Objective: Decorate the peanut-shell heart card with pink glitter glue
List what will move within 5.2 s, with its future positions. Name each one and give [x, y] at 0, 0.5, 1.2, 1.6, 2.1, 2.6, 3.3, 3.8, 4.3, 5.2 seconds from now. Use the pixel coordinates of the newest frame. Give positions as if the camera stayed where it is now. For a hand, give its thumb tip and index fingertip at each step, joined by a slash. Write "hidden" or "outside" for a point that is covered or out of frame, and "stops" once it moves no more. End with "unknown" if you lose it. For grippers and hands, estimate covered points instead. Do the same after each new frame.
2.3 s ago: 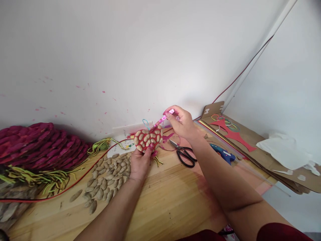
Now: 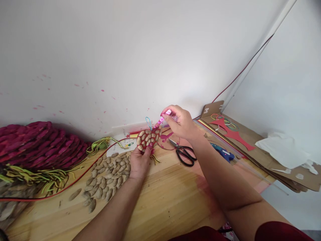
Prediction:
pink glitter glue applicator: [162, 118] [165, 116] [167, 114] [166, 116] [162, 120] [161, 121] [182, 111] [181, 118] [180, 118] [168, 114]
right hand: [163, 114]/[163, 118] [166, 112]/[165, 115] [168, 110]/[167, 113] [166, 112]/[165, 114] [162, 118]/[161, 120] [161, 119]/[160, 122] [182, 106]/[181, 109] [179, 117]/[180, 118] [178, 116]/[179, 118] [169, 108]/[167, 112]

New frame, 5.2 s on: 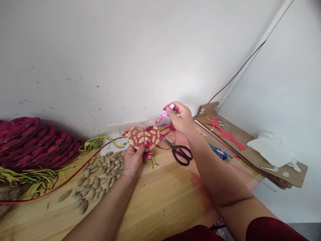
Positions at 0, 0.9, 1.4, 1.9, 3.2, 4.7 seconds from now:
pink glitter glue applicator: [165, 113] [159, 119] [162, 116] [163, 115] [166, 113] [161, 118]
right hand: [166, 106]/[165, 111] [159, 115]/[159, 118] [162, 111]/[161, 115] [163, 110]/[162, 114] [167, 107]/[166, 111] [160, 114]/[161, 117]

